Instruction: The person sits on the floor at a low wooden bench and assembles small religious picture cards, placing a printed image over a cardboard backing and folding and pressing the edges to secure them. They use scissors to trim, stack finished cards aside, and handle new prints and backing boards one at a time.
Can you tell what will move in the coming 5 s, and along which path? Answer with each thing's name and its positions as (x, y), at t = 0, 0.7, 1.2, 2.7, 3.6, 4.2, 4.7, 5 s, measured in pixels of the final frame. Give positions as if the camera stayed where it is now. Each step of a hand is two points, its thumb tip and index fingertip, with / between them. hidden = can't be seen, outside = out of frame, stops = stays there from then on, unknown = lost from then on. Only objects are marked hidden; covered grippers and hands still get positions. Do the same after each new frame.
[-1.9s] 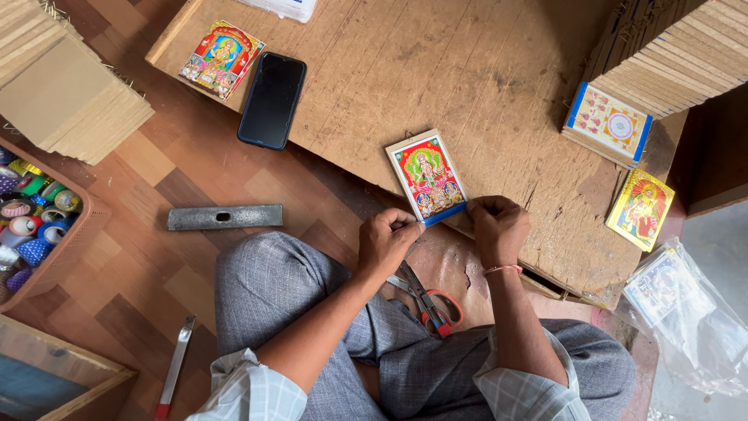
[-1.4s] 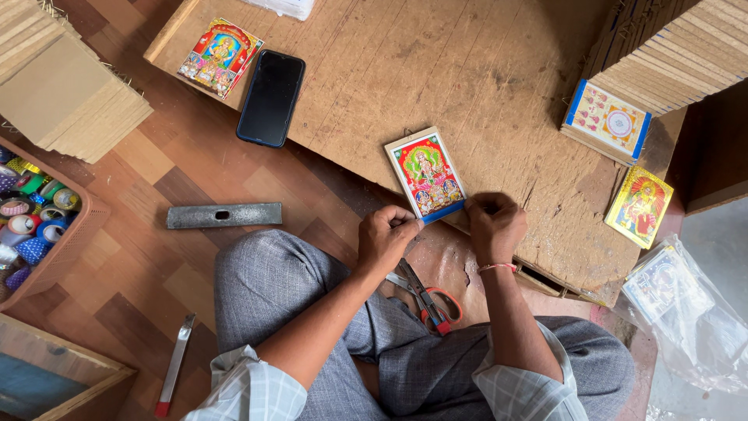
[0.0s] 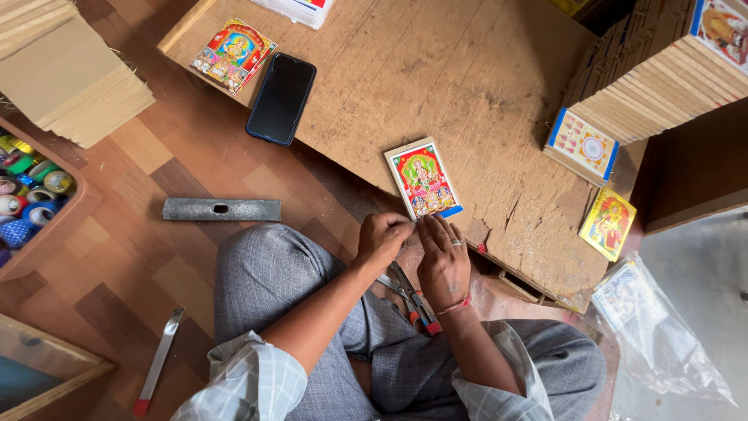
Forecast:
red and green deity card with blue tape edging: (423, 179) (425, 177) (427, 177) (430, 176) (428, 177) (454, 196) (446, 189) (445, 186)
utility knife with blue and red end: (414, 299) (414, 299) (407, 279) (422, 235) (413, 299) stops
left hand: (412, 224)/(414, 230) (417, 217)/(415, 218) (414, 214)/(418, 194) (410, 213)/(417, 193) (409, 181)/(399, 160) (418, 185)/(405, 185) (419, 202)/(401, 214) (430, 205)/(418, 221)
right hand: (433, 242)/(422, 219) (459, 232)/(469, 213) (409, 272)/(411, 263) (427, 249)/(419, 227) (413, 219)/(443, 209) (470, 223)/(488, 212) (452, 234)/(449, 204) (451, 231)/(450, 214)

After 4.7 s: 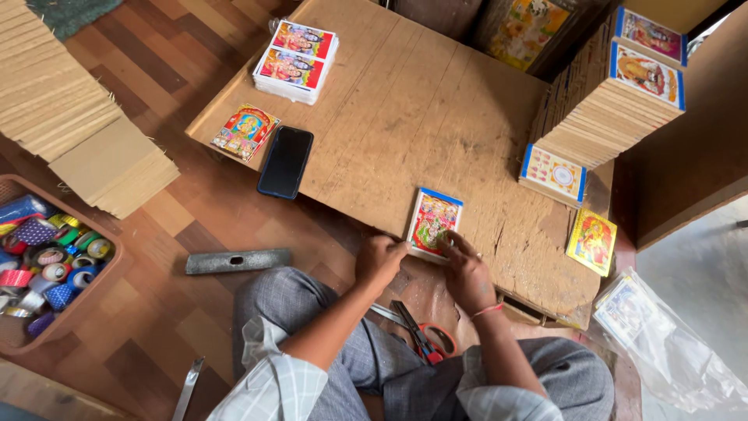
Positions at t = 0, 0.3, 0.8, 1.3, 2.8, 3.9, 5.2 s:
red and green deity card with blue tape edging: (434, 225) (432, 222) (422, 219) (418, 219) stops
small blue tape roll: hidden hidden (407, 273) hidden (419, 267) (396, 263) hidden
left hand: (411, 239)/(396, 252) (421, 240)/(412, 256) (422, 247)/(421, 256) (420, 277)/(416, 265) (425, 271)/(410, 280) (413, 260)/(409, 264) (411, 259)/(410, 265)
right hand: (445, 266)/(438, 238) (444, 263)/(442, 247) (445, 259)/(441, 243) (455, 270)/(457, 261) (450, 259)/(449, 257) (454, 245)/(457, 247) (455, 245)/(456, 242)

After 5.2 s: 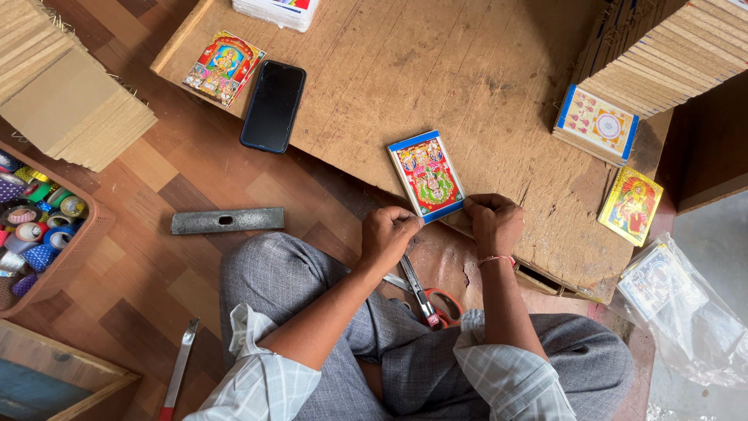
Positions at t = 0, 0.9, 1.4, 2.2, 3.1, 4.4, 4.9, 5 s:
red and green deity card with blue tape edging: (427, 177) (428, 176) (430, 168) (429, 162) (429, 163) (587, 137) (603, 138) (611, 127)
utility knife with blue and red end: (418, 291) (418, 291) (408, 266) (436, 220) (433, 251) (431, 277) stops
left hand: (420, 218)/(418, 224) (419, 218)/(418, 222) (425, 208)/(417, 205) (426, 202)/(430, 180) (420, 202)/(430, 183) (404, 189)/(410, 189) (408, 195)/(412, 196) (409, 194)/(413, 195)
right hand: (470, 203)/(472, 198) (468, 196)/(474, 200) (404, 267)/(419, 258) (446, 231)/(438, 204) (437, 256)/(432, 237) (586, 186)/(617, 136) (564, 170)/(581, 172) (560, 164)/(579, 159)

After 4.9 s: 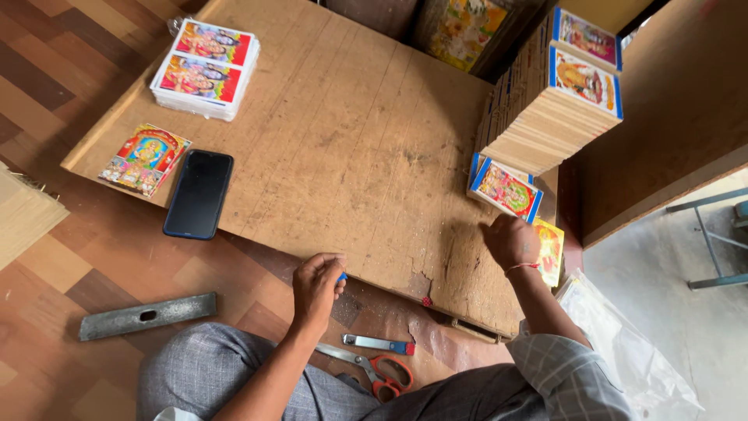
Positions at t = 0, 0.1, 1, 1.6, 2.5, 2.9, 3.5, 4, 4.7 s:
small blue tape roll: (341, 277) (343, 276) hidden hidden hidden (24, 236) (312, 283) (326, 288) (333, 307)
plain cardboard backing with hook: (9, 193) (9, 193) (9, 193) outside (15, 184) (64, 157) (368, 256) stops
yellow deity print with red halo: (547, 251) (547, 251) (547, 251) (547, 251) (547, 251) (546, 249) (569, 244) (496, 226) (577, 294)
left hand: (341, 261)/(346, 261) (342, 260)/(347, 260) (242, 203)/(232, 199) outside (24, 235)/(26, 242) (44, 220)/(43, 226) (321, 267)/(318, 271) (332, 268)/(332, 269) (339, 287)/(338, 290)
right hand: (480, 221)/(495, 221) (476, 217)/(491, 210) (419, 268)/(426, 256) (405, 251)/(413, 243) (426, 264)/(433, 255) (529, 254)/(555, 275) (579, 246)/(583, 247) (486, 258)/(496, 241) (571, 328)/(582, 317)

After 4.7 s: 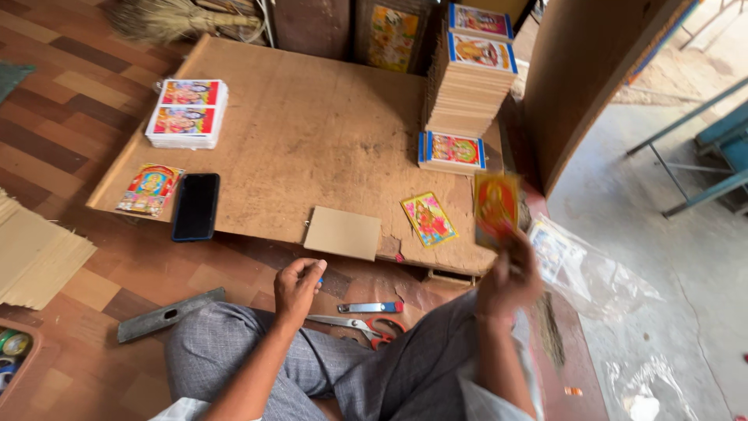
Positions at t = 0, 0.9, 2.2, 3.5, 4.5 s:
yellow deity print with red halo: (497, 210) (515, 298) (401, 358) (356, 324) (350, 244)
yellow and pink deity print: (429, 219) (429, 219) (429, 219) (410, 226) (418, 227)
left hand: (321, 262)/(321, 267) (325, 267)/(326, 272) (379, 319)/(399, 341) (336, 305)/(339, 303) (332, 268)/(333, 270)
right hand: (509, 244)/(515, 234) (502, 301)/(530, 282) (441, 247)/(418, 245) (405, 232)/(413, 231) (382, 229)/(382, 226)

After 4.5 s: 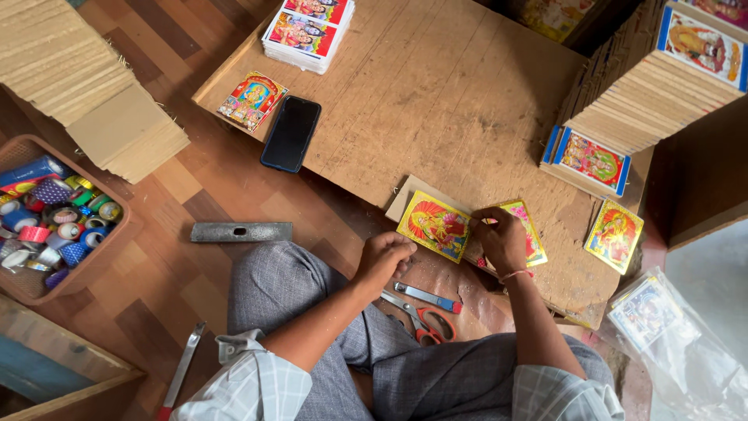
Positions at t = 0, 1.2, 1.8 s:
yellow deity print with red halo: (436, 226) (421, 218) (420, 218)
left hand: (410, 245)/(410, 247) (398, 221)/(393, 221) (398, 220)/(395, 220)
right hand: (476, 223)/(476, 218) (449, 240)/(451, 242) (447, 239)/(449, 240)

